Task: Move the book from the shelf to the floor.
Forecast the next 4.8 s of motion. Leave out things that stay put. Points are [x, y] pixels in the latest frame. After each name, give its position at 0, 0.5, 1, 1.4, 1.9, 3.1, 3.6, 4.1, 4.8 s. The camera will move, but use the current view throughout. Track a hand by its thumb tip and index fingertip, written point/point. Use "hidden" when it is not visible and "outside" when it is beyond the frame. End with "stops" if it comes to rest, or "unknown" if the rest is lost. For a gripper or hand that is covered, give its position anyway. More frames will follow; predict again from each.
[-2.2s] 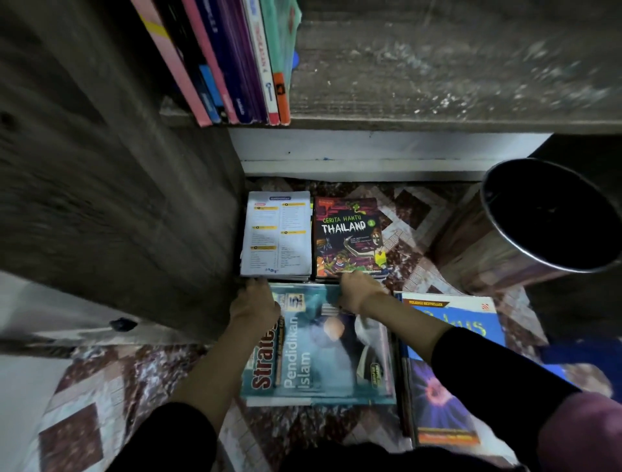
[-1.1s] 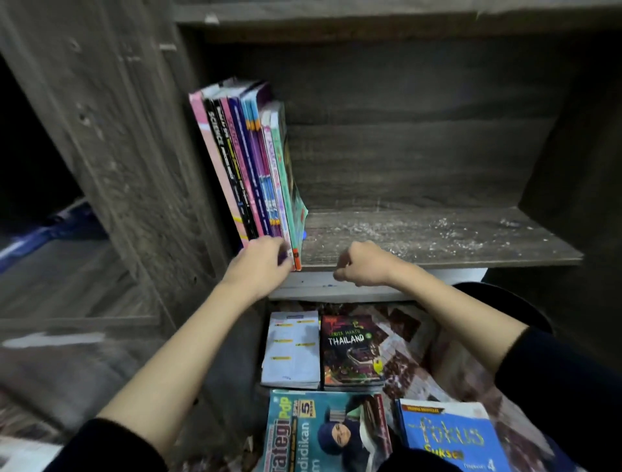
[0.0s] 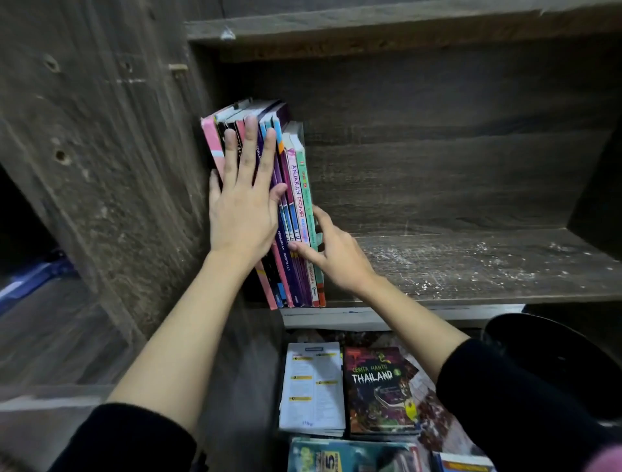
book bundle with green OMG cover: [301, 209] [312, 208] [305, 230] [299, 226] [292, 209] [325, 231] [388, 331] [382, 386] [356, 382]
left hand: [280, 183]/[260, 128] [276, 183]/[257, 132] [277, 206]/[278, 183] [350, 239]/[292, 219] [325, 233]/[278, 225] [327, 262]/[294, 249] [301, 356]/[247, 350] [315, 393]/[288, 401] [323, 410]/[301, 417]
right hand: [288, 241]/[309, 200] [300, 246]/[320, 209] [300, 276]/[314, 228] [340, 215]/[324, 225] [319, 182]/[296, 206] [383, 176]/[385, 218] [412, 260]/[441, 287] [380, 328]/[418, 349] [340, 331]/[369, 339]

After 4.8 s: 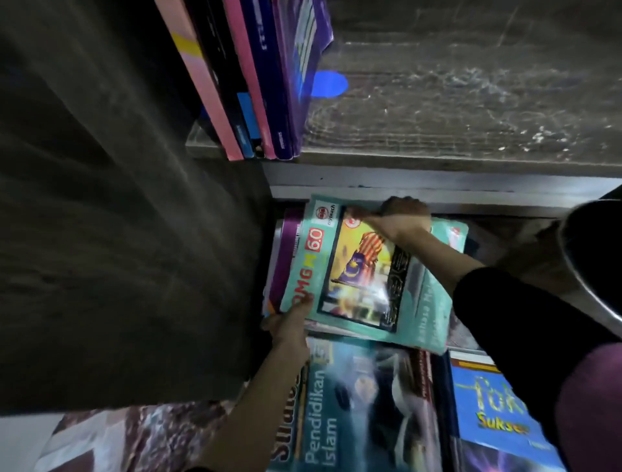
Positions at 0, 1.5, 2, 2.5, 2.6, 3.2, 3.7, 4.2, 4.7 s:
book bundle with green OMG cover: [362, 272] [350, 279] stops
book bundle with purple Buku Nota cover: [282, 73] [282, 73] [282, 73] outside outside outside outside outside [267, 4]
book bundle with black Modul SPM cover: [209, 78] [209, 78] [209, 78] outside outside outside outside hidden hidden
left hand: [316, 299]/[289, 302] [320, 290]/[323, 287] [238, 105]/[251, 69] outside outside outside outside outside outside
right hand: [348, 209]/[385, 222] [390, 282]/[405, 288] [443, 179]/[449, 197] outside [200, 1]/outside [278, 39]/outside [293, 53]/outside [273, 99]/outside outside

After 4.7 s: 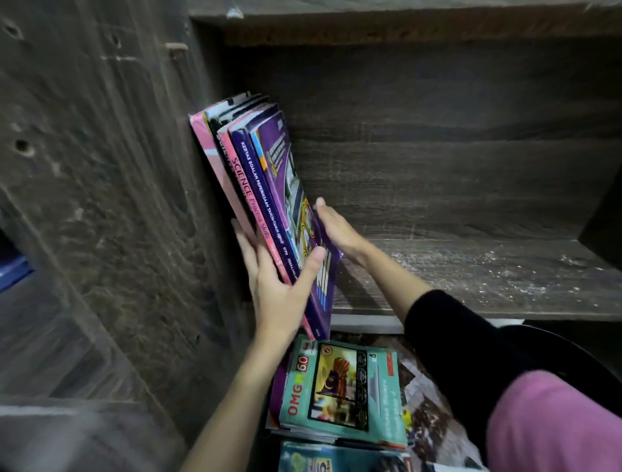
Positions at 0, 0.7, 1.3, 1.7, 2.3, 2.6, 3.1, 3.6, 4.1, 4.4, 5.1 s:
book bundle with purple Buku Nota cover: [284, 214] [283, 212] [296, 212] [398, 246] outside outside outside outside outside outside outside
left hand: [319, 247]/[266, 213] [298, 243]/[251, 225] [306, 254]/[278, 241] [388, 297]/[363, 285] outside outside outside outside outside outside [409, 415]/[395, 409]
right hand: [313, 199]/[300, 216] [306, 173]/[298, 202] [352, 165]/[358, 206] [493, 198]/[510, 264] outside outside outside outside outside outside [514, 441]/[544, 469]

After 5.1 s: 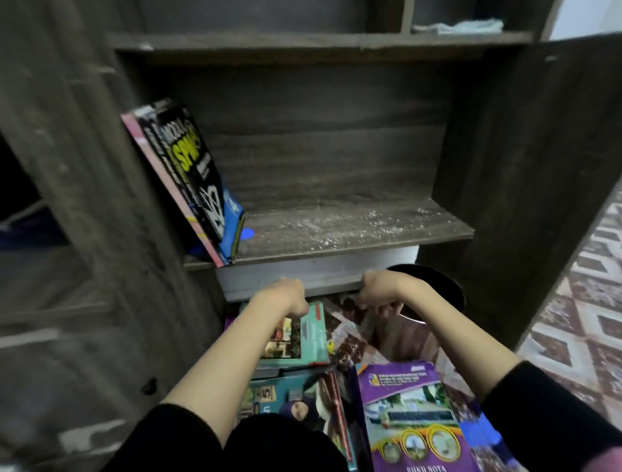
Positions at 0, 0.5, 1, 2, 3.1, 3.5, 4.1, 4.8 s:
book bundle with black Modul SPM cover: [190, 180] [190, 180] [185, 176] [198, 174] [260, 246] [279, 327] [283, 399] [286, 423]
left hand: [298, 301]/[293, 304] [203, 249]/[194, 247] [206, 184]/[166, 184] [201, 178]/[193, 185] [243, 271]/[235, 258] [241, 340]/[231, 326] [234, 413]/[235, 427] [232, 434]/[223, 452]
right hand: [358, 303]/[369, 309] [268, 262]/[274, 263] [219, 203]/[233, 212] [228, 164]/[238, 169] [317, 217]/[331, 251] [294, 284]/[317, 307] [271, 348]/[301, 349] [273, 378]/[285, 371]

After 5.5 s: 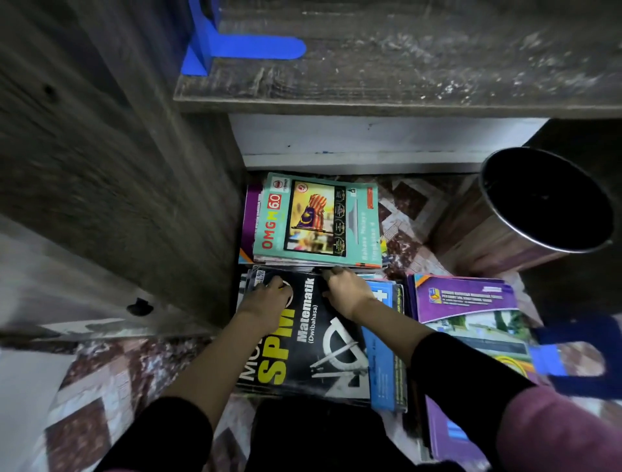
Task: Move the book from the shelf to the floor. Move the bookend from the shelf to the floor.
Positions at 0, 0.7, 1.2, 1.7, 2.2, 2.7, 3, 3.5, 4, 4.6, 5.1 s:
book bundle with black Modul SPM cover: [319, 339] [315, 297] stops
blue metal bookend: [212, 39] [212, 39] [212, 39] [205, 46] [220, 50] [313, 63] [403, 92] [537, 211] outside [619, 430] [593, 435]
left hand: [270, 314]/[286, 289] [290, 239]/[278, 231] [236, 49]/[202, 41] outside outside outside outside outside outside outside outside
right hand: [328, 288]/[325, 271] [367, 236]/[376, 248] [371, 140]/[381, 142] [323, 54]/[334, 60] [330, 61]/[334, 54] [454, 137]/[459, 126] [588, 234]/[590, 231] outside outside outside outside

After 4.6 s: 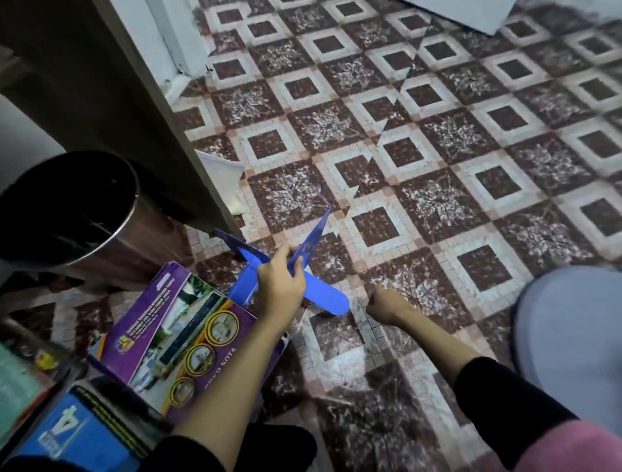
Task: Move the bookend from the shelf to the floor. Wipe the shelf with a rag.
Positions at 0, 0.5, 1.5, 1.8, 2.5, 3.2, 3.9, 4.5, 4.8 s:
blue metal bookend: [306, 268] [308, 280] [306, 283] [305, 286] [305, 286] [305, 286] hidden hidden hidden
left hand: [295, 256]/[295, 265] [298, 279]/[299, 284] [300, 293]/[292, 275] [291, 301]/[279, 276] [169, 305]/[166, 285] outside unknown
right hand: [377, 308]/[380, 309] [352, 314]/[360, 320] [339, 316]/[348, 318] [348, 307]/[350, 311] [286, 268]/[294, 278] outside unknown

